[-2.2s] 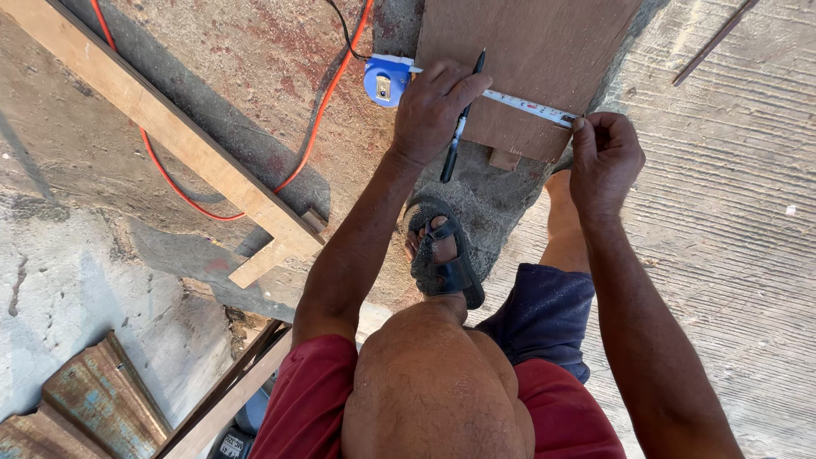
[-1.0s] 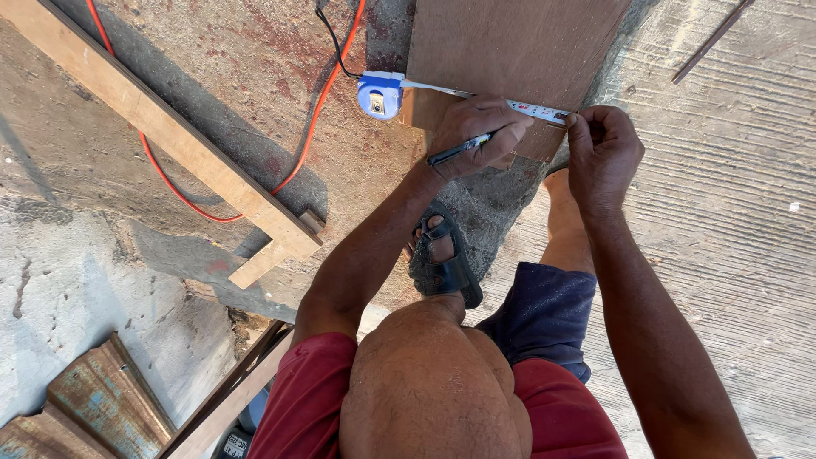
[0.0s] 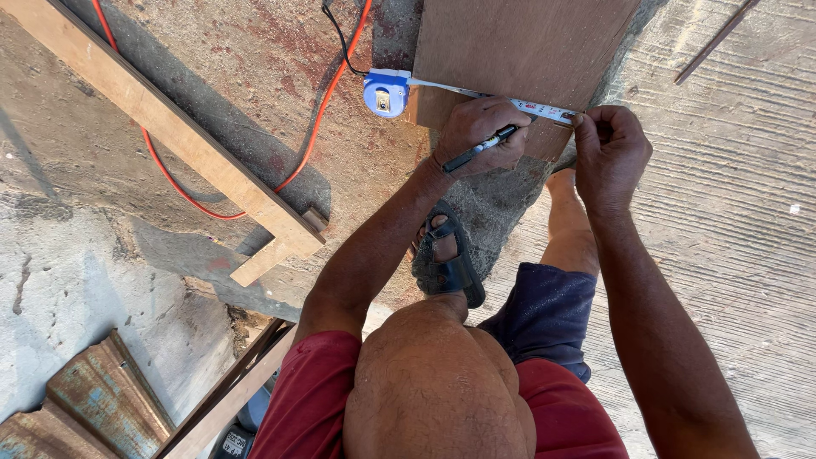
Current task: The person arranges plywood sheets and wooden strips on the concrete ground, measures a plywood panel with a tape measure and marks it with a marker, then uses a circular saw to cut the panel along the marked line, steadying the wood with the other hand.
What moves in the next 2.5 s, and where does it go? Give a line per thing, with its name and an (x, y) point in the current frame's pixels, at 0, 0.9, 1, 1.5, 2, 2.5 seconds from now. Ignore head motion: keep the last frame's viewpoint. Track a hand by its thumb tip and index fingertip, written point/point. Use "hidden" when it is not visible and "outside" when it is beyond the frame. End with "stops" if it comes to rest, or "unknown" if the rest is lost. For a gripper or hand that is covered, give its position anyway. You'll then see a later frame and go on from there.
black marker: (482, 147) (480, 142) (480, 142) (481, 141) (480, 140) (405, 117)
left hand: (519, 130)/(520, 120) (520, 129)/(518, 120) (520, 129)/(518, 120) (519, 130)/(517, 122) (518, 128)/(515, 120) (430, 90)/(430, 75)

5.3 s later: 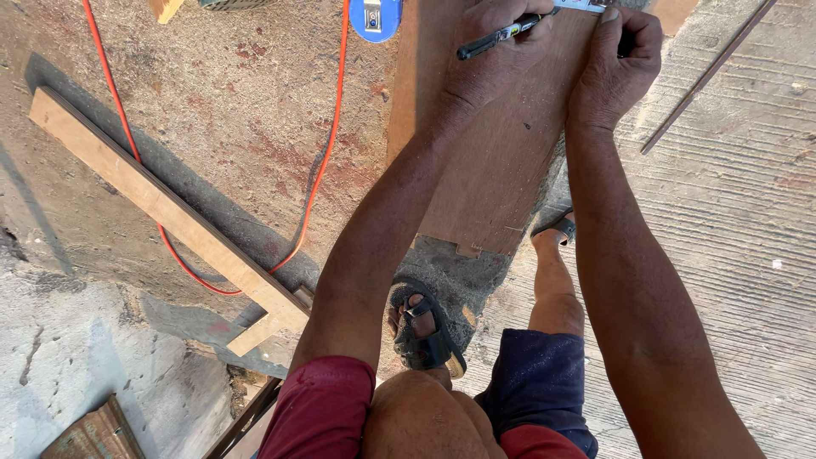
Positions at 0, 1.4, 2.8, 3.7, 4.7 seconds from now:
blue tape measure: (375, 17) (375, 15) (396, 84) hidden (308, 268)
black marker: (502, 33) (502, 33) (355, 113) (320, 272) (367, 220)
brown plywood panel: (504, 134) (504, 134) (478, 136) (480, 132) (490, 125)
small wooden block: (468, 251) (468, 251) (468, 251) (468, 251) (379, 207)
left hand: (561, 12)/outside (562, 10)/outside (375, 88)/(370, 80) (329, 245)/(322, 242) (374, 202)/(373, 193)
right hand: outside outside (586, 62)/(609, 27) (526, 178)/(527, 166) (558, 159)/(547, 158)

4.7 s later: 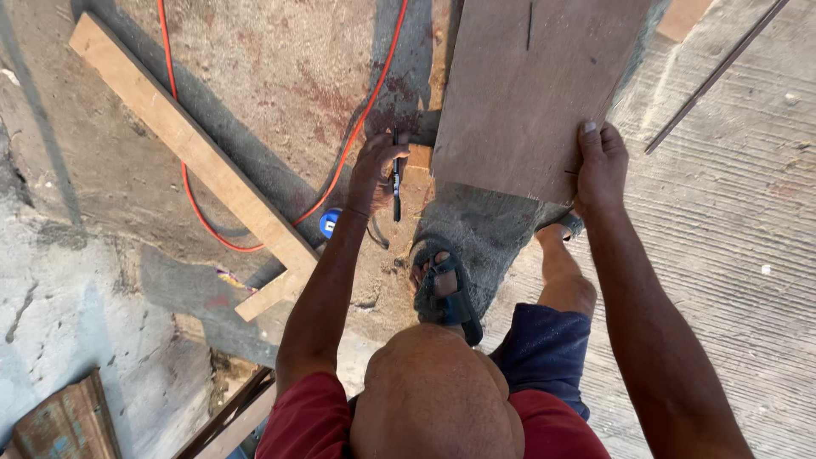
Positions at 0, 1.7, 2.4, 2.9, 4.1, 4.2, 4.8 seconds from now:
black marker: (396, 179) (527, 88) (463, 94) (445, 103) (449, 173) (451, 209) (404, 189)
brown plywood panel: (535, 77) (556, 19) (555, 35) (555, 35) (549, 15) (546, 50) (546, 50)
small wooden block: (416, 158) (415, 134) stops
left hand: (404, 162)/(406, 150) (543, 86)/(539, 60) (474, 60)/(457, 56) (473, 53)/(454, 64) (454, 138)/(443, 113) (463, 191)/(454, 171) (402, 185)/(396, 152)
right hand: (590, 122)/(578, 124) outside outside unknown

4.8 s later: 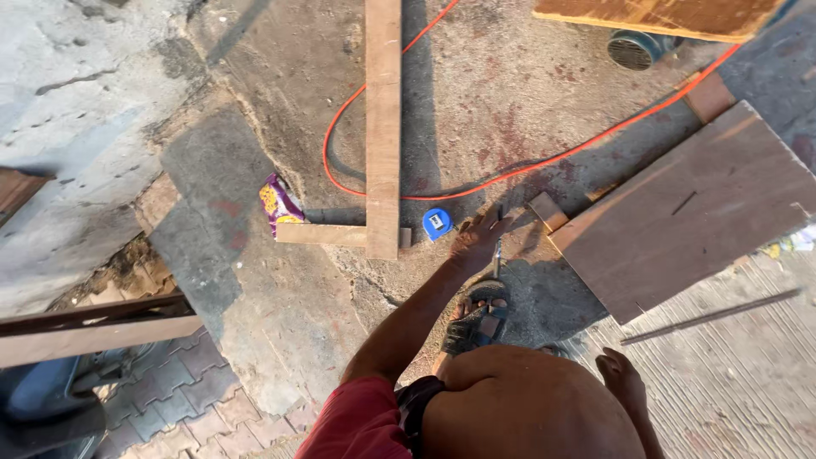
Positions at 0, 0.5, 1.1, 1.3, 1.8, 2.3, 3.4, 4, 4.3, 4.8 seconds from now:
wooden T-square guide: (384, 121) (384, 121) (383, 109) (382, 112) (568, 192) (660, 247) (658, 267) (646, 261) (641, 268) (636, 269)
left hand: (496, 241)/(514, 217) (505, 312)/(514, 302) (402, 208)/(369, 164) (395, 203)/(363, 163) (499, 305)/(506, 250) (607, 305)/(619, 251) (613, 310)/(638, 265) (617, 297)/(641, 251) (646, 275)/(688, 225) (652, 261)/(700, 224)
right hand: (598, 348)/(602, 339) (565, 337)/(569, 334) (596, 345)/(602, 336) (599, 343)/(605, 334) (608, 324)/(629, 319) (600, 317)/(623, 307) (579, 321)/(603, 314) (580, 319)/(615, 317) (581, 320)/(623, 315) (578, 317)/(623, 314)

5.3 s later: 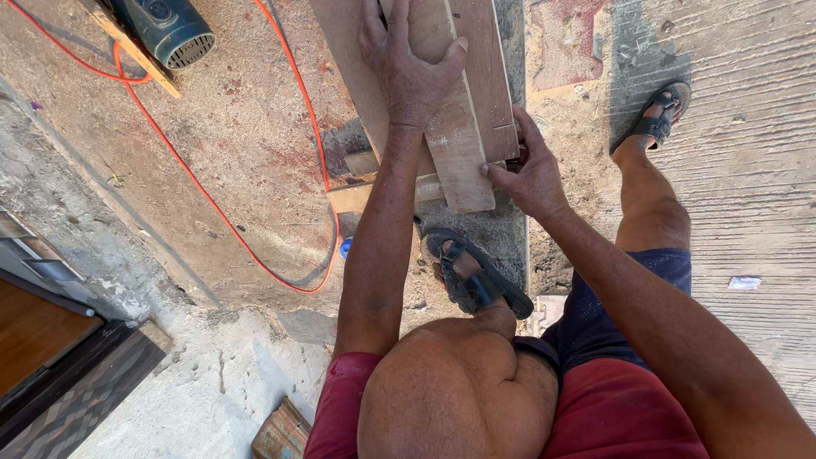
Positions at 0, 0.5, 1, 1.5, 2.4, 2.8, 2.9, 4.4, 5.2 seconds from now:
brown plywood panel: (418, 70) (418, 70) (418, 70) (418, 70) (418, 70) (418, 70) (418, 70) (418, 70) (392, 17)
wooden T-square guide: (445, 96) (445, 95) (445, 95) (432, 68) (428, 58) (427, 59) (427, 59) (431, 41) (427, 21)
left hand: (458, 47)/outside (458, 47)/outside (457, 49)/outside (457, 39)/outside outside outside outside outside (312, 1)/outside
right hand: (484, 170)/(518, 104) (483, 171)/(515, 105) (483, 172)/(515, 105) (479, 165)/(515, 97) (481, 168)/(514, 103) (481, 168)/(512, 103) (482, 168)/(512, 103) (487, 160)/(520, 88) outside

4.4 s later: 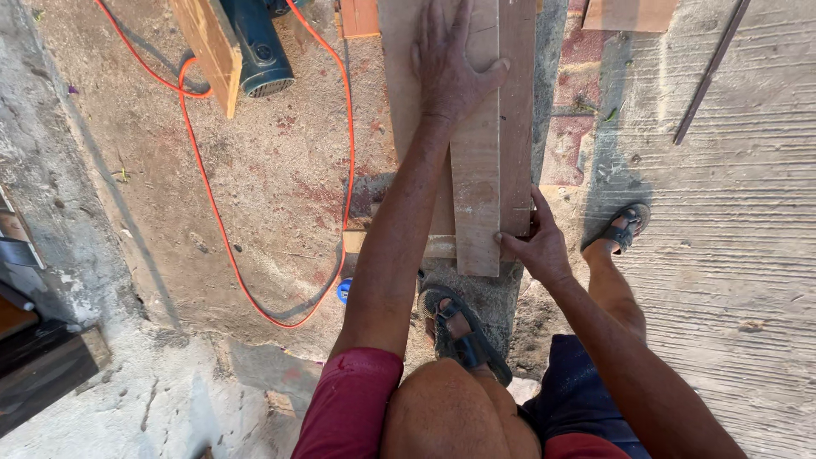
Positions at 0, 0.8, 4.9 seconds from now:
brown plywood panel: (465, 115) (450, 109) (462, 136)
wooden T-square guide: (476, 134) (492, 132) (492, 132)
left hand: (510, 62)/outside (388, 81)/(366, 67) unknown
right hand: (499, 237)/(536, 185) (551, 82)/(581, 55) (539, 230)/(546, 203)

